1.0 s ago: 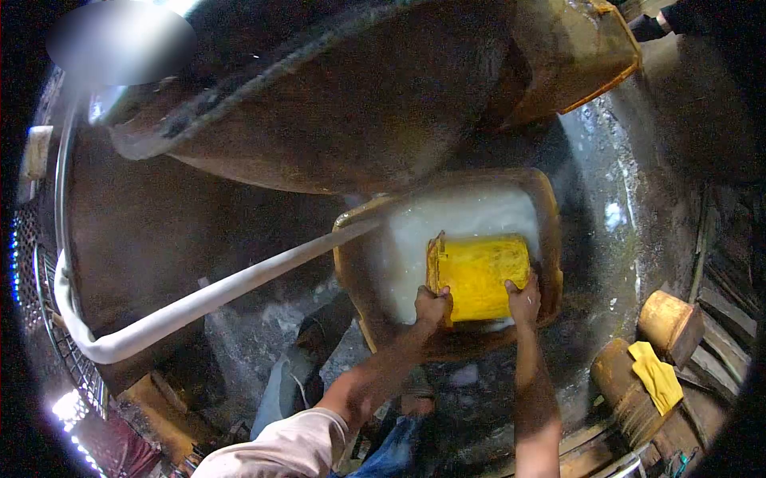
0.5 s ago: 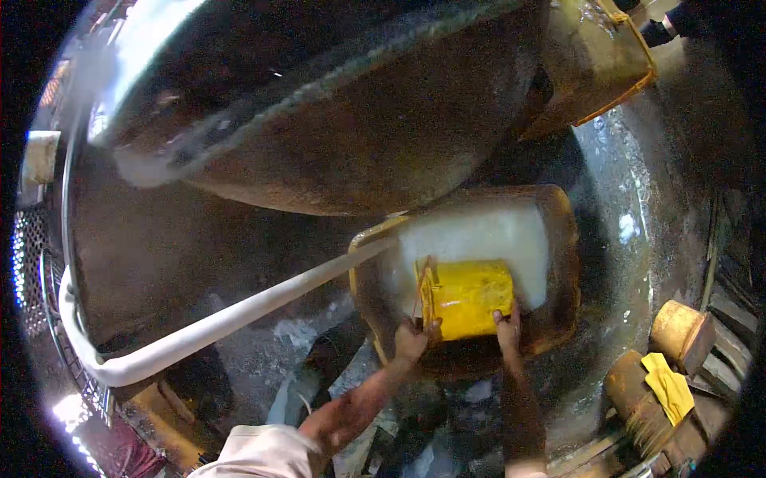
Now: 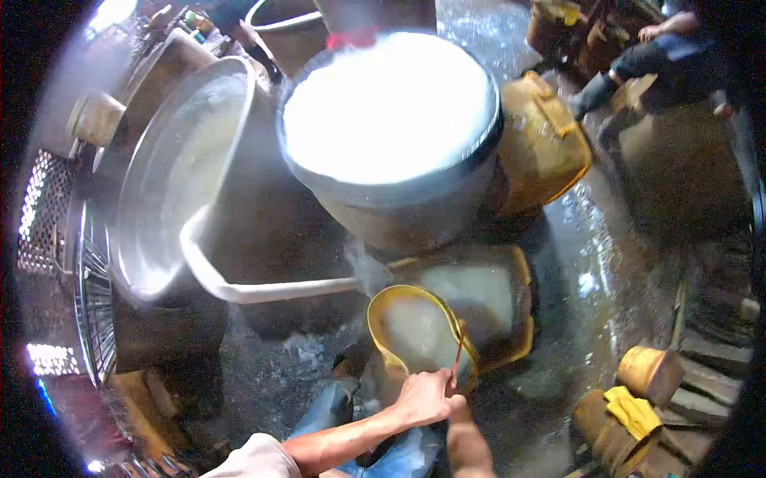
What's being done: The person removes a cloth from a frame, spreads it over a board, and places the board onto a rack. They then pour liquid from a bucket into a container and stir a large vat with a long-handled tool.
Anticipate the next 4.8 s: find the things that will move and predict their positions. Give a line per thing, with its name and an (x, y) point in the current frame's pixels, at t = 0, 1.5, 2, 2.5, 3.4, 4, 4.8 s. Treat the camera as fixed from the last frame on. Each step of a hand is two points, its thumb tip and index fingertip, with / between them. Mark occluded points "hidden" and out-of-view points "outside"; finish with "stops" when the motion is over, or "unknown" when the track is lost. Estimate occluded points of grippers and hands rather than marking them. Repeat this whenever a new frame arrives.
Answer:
yellow plastic bucket: (421, 343) hidden (512, 394) (479, 346) (377, 335) stops
white hose: (225, 292) (225, 292) (225, 292) (225, 292) (191, 250) (193, 253) (196, 254)

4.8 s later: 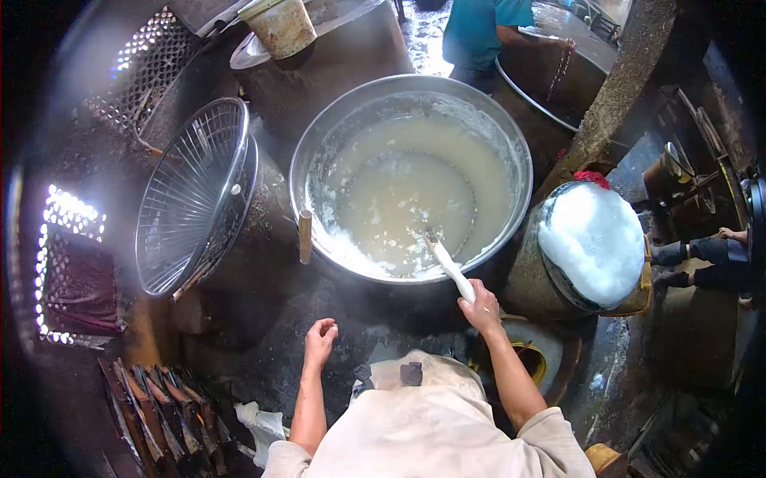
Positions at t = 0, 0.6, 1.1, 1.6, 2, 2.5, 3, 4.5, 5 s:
left hand: (334, 325)/(332, 318) (346, 271)/(345, 262) (369, 261)/(367, 249) (372, 265)/(370, 252) (373, 265)/(370, 252) stops
right hand: (463, 297)/(469, 279) (462, 296)/(471, 279) (458, 295)/(475, 275) (452, 285)/(469, 270) (454, 289)/(466, 283) stops

